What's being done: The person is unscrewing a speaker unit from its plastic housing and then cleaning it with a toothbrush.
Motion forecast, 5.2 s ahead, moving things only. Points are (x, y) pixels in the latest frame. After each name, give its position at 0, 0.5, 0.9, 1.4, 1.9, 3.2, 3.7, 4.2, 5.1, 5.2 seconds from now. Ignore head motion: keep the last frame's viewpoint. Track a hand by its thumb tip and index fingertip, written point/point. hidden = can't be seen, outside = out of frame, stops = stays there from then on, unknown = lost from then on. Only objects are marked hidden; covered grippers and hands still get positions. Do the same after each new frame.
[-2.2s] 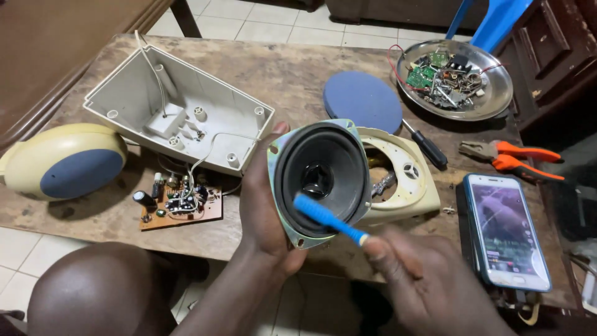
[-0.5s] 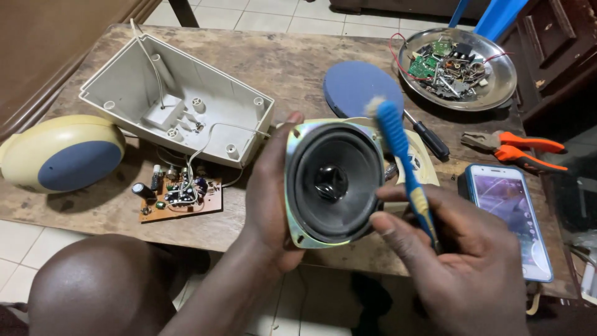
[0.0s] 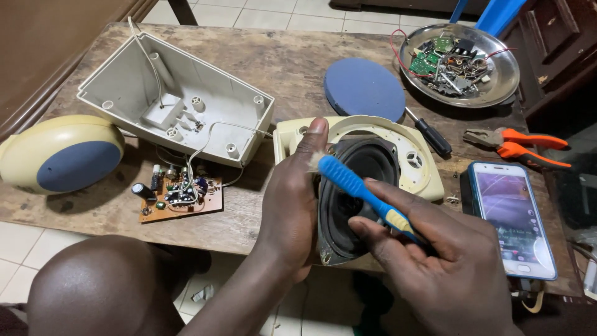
metal-framed speaker driver: (353, 198) (362, 201) (366, 206) (346, 187) (342, 157) hidden hidden (290, 127) (330, 151) (328, 150)
blue toothbrush: (375, 203) (377, 197) (375, 196) (397, 179) (402, 186) (402, 246) (399, 195) (390, 179) (375, 208) (363, 226)
small black speaker dust cap: (349, 203) (347, 197) (346, 191) (344, 184) (343, 157) hidden hidden (300, 129) (324, 151) (323, 150)
left hand: (319, 123)/(337, 128) (324, 125)/(356, 162) (331, 131)/(358, 169) (306, 118)/(367, 146) (292, 102)/(358, 124) unknown
right hand: (363, 228)/(368, 181) (359, 228)/(378, 185) (369, 229)/(385, 191) (375, 214)/(381, 185) (392, 216)/(390, 192) (383, 192)/(367, 204) (388, 202)/(369, 213) (396, 205)/(366, 212) (394, 230)/(383, 219) (380, 245)/(371, 236)

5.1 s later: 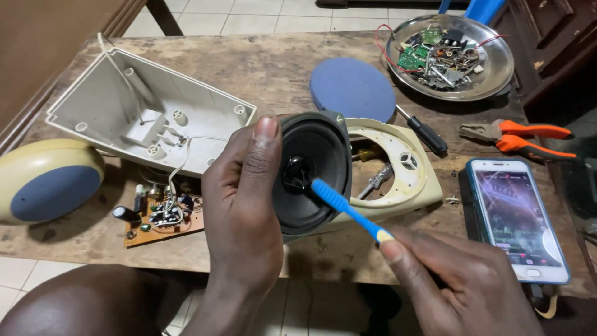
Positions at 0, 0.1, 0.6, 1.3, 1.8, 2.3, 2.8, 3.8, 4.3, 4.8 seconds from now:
metal-framed speaker driver: (303, 175) (301, 173) (346, 199) (336, 199) (300, 177) (326, 195) (306, 182) (292, 175) (316, 171) (339, 187)
blue toothbrush: (366, 224) (353, 246) (369, 207) (365, 205) (347, 257) (396, 190) (328, 247) (348, 247) (410, 190) (376, 202)
small black speaker dust cap: (297, 175) (295, 173) (340, 200) (328, 199) (295, 177) (320, 194) (300, 181) (286, 174) (313, 169) (336, 188)
left hand: (268, 123)/(264, 180) (254, 124)/(278, 165) (271, 149)/(349, 137) (284, 137)/(316, 183) (257, 124)/(285, 125) (304, 132)/(304, 185) (266, 121)/(289, 155) (245, 108)/(236, 170) (290, 153)/(300, 148) (321, 191)/(338, 170)
right hand: (387, 249)/(375, 235) (372, 267)/(363, 255) (391, 234)/(380, 221) (386, 233)/(382, 224) (370, 277)/(364, 279) (418, 218)/(414, 208) (352, 270)/(338, 269) (371, 274)/(363, 259) (388, 232)/(388, 203) (362, 245)/(362, 175)

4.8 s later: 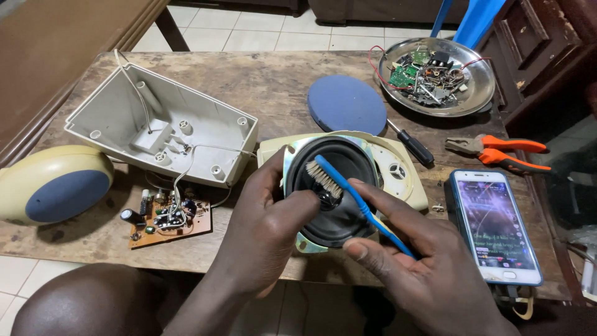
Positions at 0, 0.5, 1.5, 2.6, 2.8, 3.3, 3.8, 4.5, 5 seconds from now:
metal-framed speaker driver: (331, 193) (334, 194) (334, 195) (340, 195) (348, 199) (358, 206) (354, 209) (364, 234) (363, 227)
blue toothbrush: (364, 207) (371, 203) (376, 201) (390, 192) (391, 195) (420, 185) (499, 148) (441, 176) (427, 166)
small black speaker dust cap: (328, 194) (331, 194) (332, 193) (341, 196) (354, 200) (376, 197) (427, 189) (389, 209) (404, 209)
left hand: (314, 196)/(330, 177) (324, 200)/(337, 174) (320, 203)/(338, 177) (335, 204)/(339, 178) (347, 203)/(349, 180) (345, 187)/(360, 176) (317, 179)/(336, 175) (377, 210)/(374, 186) (358, 186)/(371, 180)
right hand: (351, 246)/(352, 183) (359, 238)/(354, 187) (361, 234)/(353, 183) (368, 233)/(365, 184) (366, 237)/(371, 188) (400, 206)/(398, 189) (446, 189)/(445, 191) (405, 208)/(399, 194) (409, 213)/(408, 194)

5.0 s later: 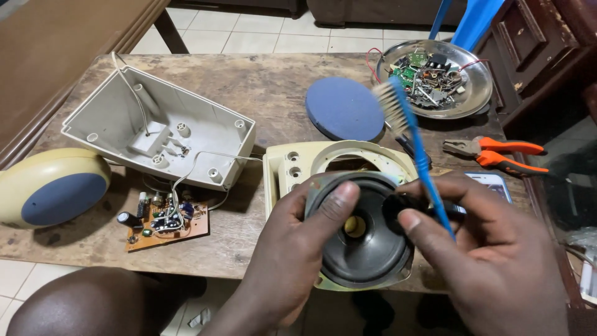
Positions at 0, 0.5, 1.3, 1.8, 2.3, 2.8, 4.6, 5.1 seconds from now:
metal-framed speaker driver: (359, 230) (350, 227) (360, 255) (363, 254) (302, 190) (330, 198) (368, 205) (363, 204)
blue toothbrush: (424, 168) (436, 150) (393, 182) (420, 167) (432, 161) (440, 157) (446, 171) (459, 179)
small black speaker dust cap: (401, 211) (411, 213) (378, 212) (391, 206) (420, 194) (405, 186) hidden hidden
left hand: (354, 188)/(368, 182) (324, 177)/(337, 148) (364, 207)/(372, 202) (364, 204)/(375, 205) (288, 182)/(284, 139) (307, 178)/(309, 163) unknown
right hand: (405, 215)/(405, 196) (407, 212)/(404, 200) (384, 218)/(384, 210) (409, 207)/(396, 196) (417, 196)/(435, 181) (433, 186)/(395, 189) (364, 159)/(407, 168) (404, 226)/(433, 231)

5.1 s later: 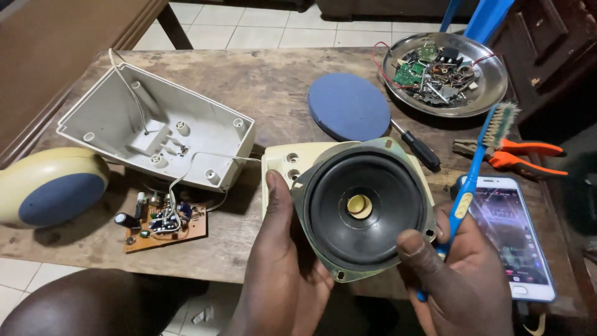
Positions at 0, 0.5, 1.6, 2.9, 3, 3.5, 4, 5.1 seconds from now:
metal-framed speaker driver: (364, 209) (357, 219) (293, 194) (300, 152) (304, 146) (341, 164) (318, 158) (371, 203)
blue toothbrush: (470, 182) (469, 182) (339, 245) (383, 234) (360, 240) (360, 211) (357, 208) (502, 163)
left hand: (285, 173)/(342, 157) (275, 177)/(316, 155) (238, 136)/(268, 128) (292, 171)/(294, 134) (295, 164)/(291, 130) (293, 162)/(314, 137) (270, 144)/(295, 143) (398, 259)/(353, 168)
right hand: (409, 232)/(441, 237) (419, 228)/(413, 230) (363, 267)/(357, 265) (409, 272)/(385, 264) (394, 279)/(372, 272) (384, 244)/(375, 237) (382, 238)/(384, 250) (435, 261)/(453, 225)

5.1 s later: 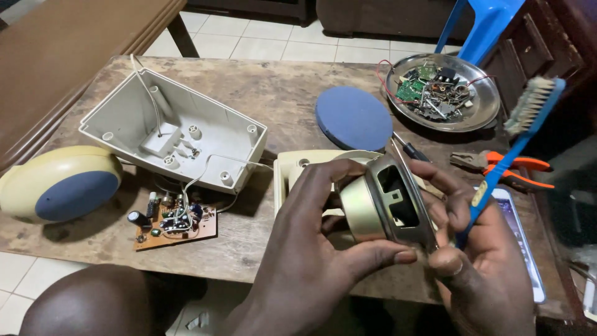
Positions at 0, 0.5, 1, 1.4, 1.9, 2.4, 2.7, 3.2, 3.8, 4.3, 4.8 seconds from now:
metal-framed speaker driver: (384, 203) (436, 214) (439, 211) (404, 212) (360, 184) (347, 177) (354, 185) (370, 200) (331, 183) (328, 183) (384, 210)
blue toothbrush: (499, 170) (514, 154) (524, 168) (508, 166) (449, 193) (390, 215) (375, 237) (433, 198) (480, 156) (457, 161) (451, 159)
left hand: (410, 250)/(368, 171) (422, 265)/(392, 168) (411, 233)/(391, 199) (349, 206)/(374, 181) (311, 174)/(324, 157) (300, 167)/(317, 158) (310, 172)/(326, 180) (323, 181)/(340, 202) (299, 132)/(320, 141) (297, 146)/(319, 149) (356, 202)/(370, 197)
right hand: (442, 252)/(455, 225) (486, 198)/(457, 173) (513, 200)/(468, 170) (456, 211)/(443, 192) (471, 224)/(452, 256) (420, 242)/(439, 276) (399, 257)/(410, 271) (463, 216)/(453, 215) (504, 163)/(498, 153) (462, 197)/(460, 172) (395, 261)/(413, 181)

